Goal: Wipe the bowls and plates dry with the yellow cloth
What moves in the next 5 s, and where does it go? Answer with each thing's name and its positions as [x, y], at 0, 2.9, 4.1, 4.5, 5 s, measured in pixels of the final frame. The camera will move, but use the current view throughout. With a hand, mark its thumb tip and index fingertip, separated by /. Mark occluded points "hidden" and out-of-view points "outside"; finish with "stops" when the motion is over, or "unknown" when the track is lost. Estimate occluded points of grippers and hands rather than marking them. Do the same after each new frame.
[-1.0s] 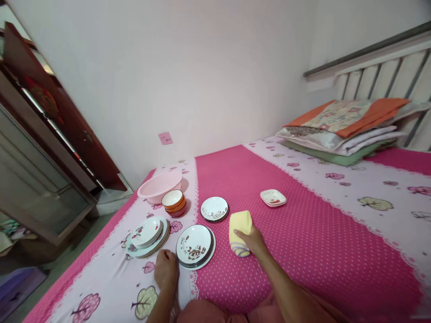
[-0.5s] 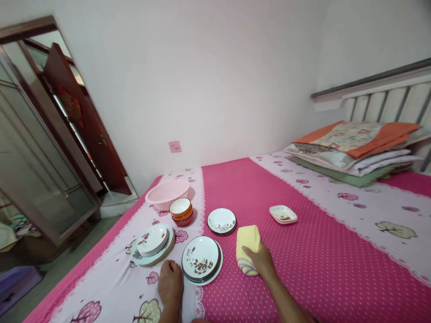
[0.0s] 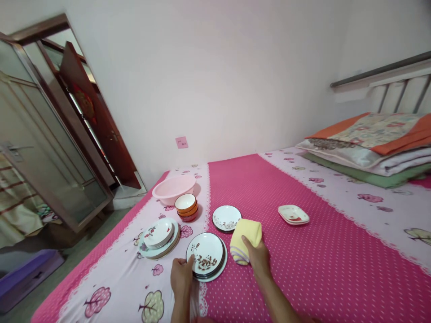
yellow cloth: [244, 239] [262, 197] [218, 216] [241, 205] [230, 210]
small white plate with brown flowers: [204, 253] [212, 215] [235, 211] [232, 221] [214, 212]
left hand: [190, 255]/[185, 262] [194, 213]/[200, 205] [218, 215]/[223, 212] [215, 211]/[228, 204] [198, 211]/[211, 202]
right hand: [244, 235]/[247, 236] [263, 203]/[268, 196] [225, 223]/[217, 217] [252, 216]/[237, 208] unknown

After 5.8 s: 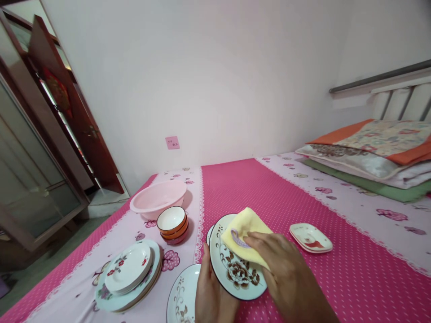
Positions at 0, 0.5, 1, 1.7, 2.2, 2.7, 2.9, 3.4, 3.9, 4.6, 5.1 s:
yellow cloth: [247, 235] [235, 278] [217, 272] [253, 238] [227, 290] [222, 253] [235, 234] [246, 254] [213, 284] [244, 230] [242, 252]
small white plate with brown flowers: [237, 260] [217, 246] [239, 245] [235, 256] [221, 244] [252, 241] [243, 268] [221, 251] [231, 246] [241, 266] [219, 250]
left hand: [209, 244]/[230, 233] [191, 244]/[209, 231] [196, 250]/[218, 238] [206, 246]/[225, 232] [194, 251]/[214, 236] [218, 251]/[230, 240] [218, 248]/[232, 235] [196, 245]/[213, 231] [189, 257]/[214, 241] [214, 244]/[233, 232] [194, 245]/[213, 232]
right hand: [268, 256]/[242, 239] [265, 291]/[239, 286] [230, 290]/[215, 280] [270, 256]/[247, 240] [255, 305]/[230, 292] [238, 267]/[222, 259] [255, 255]/[233, 240] [269, 270]/[247, 261] [228, 306]/[214, 297] [262, 252]/[239, 234] [266, 272]/[243, 260]

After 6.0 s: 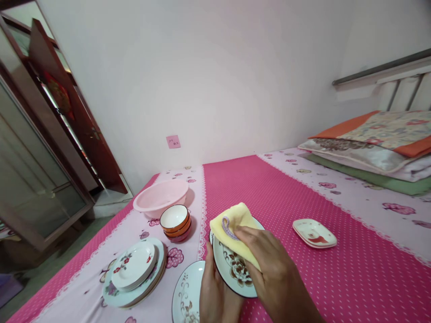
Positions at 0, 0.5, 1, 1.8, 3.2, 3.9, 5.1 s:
yellow cloth: [235, 229] [225, 243] [218, 242] [271, 241] [218, 246] [252, 232] [228, 238]
small white plate with brown flowers: [239, 263] [222, 266] [233, 232] [235, 249] [247, 230] [225, 247] hidden
left hand: [212, 244]/[227, 231] [200, 243]/[219, 231] [195, 242]/[212, 230] [217, 249]/[217, 233] [213, 251]/[222, 230] [191, 242]/[211, 226] unknown
right hand: [254, 254]/[232, 234] [240, 274]/[217, 247] [230, 273]/[209, 252] [259, 231]/[251, 215] [228, 272]/[210, 251] [264, 249]/[247, 224] [241, 263]/[225, 246]

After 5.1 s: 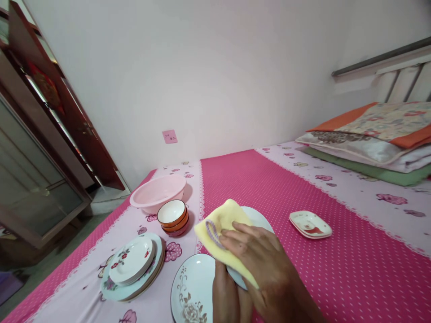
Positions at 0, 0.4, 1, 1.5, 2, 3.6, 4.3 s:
yellow cloth: [224, 232] [250, 215] [241, 239] [214, 279] [222, 240] [212, 272] [257, 221]
small white plate with brown flowers: hidden [242, 253] [215, 240] [227, 235] [256, 225] [241, 238] [248, 252]
right hand: [237, 256]/[221, 240] [263, 235]/[250, 212] [265, 254]/[243, 242] [229, 298]/[218, 290] [242, 258]/[227, 240] [230, 294]/[213, 277] [274, 233]/[258, 216]

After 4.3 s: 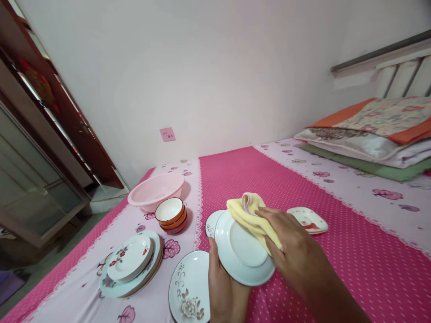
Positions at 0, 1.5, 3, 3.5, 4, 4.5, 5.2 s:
yellow cloth: [253, 218] [220, 241] [216, 278] [218, 242] [244, 221] [242, 234] [285, 208]
small white plate with brown flowers: [244, 249] hidden [230, 236] [248, 224] [241, 251] [221, 238] [232, 240]
right hand: [269, 230]/[253, 213] [238, 258]/[221, 238] [241, 291]/[222, 281] [238, 255]/[220, 240] [261, 232]/[246, 216] [254, 243]/[244, 240] [292, 214]/[297, 192]

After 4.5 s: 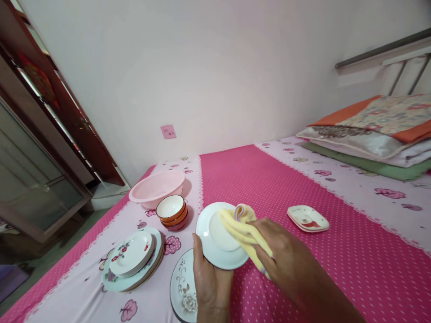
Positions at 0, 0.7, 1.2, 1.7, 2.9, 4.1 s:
yellow cloth: [244, 231] [287, 205] [262, 237] [239, 224] [307, 213] [299, 213]
small white plate with brown flowers: [222, 235] [233, 237] [225, 238] [228, 229] [220, 239] [226, 234]
left hand: [199, 231]/[212, 218] [199, 231]/[218, 218] [193, 231]/[211, 218] [209, 228]/[220, 221] [214, 241]/[211, 231] [223, 244]/[217, 228]
right hand: [255, 240]/[246, 237] [295, 211]/[300, 189] [246, 225]/[241, 208] [240, 239]/[230, 224] [307, 203]/[310, 198] [301, 204]/[302, 198]

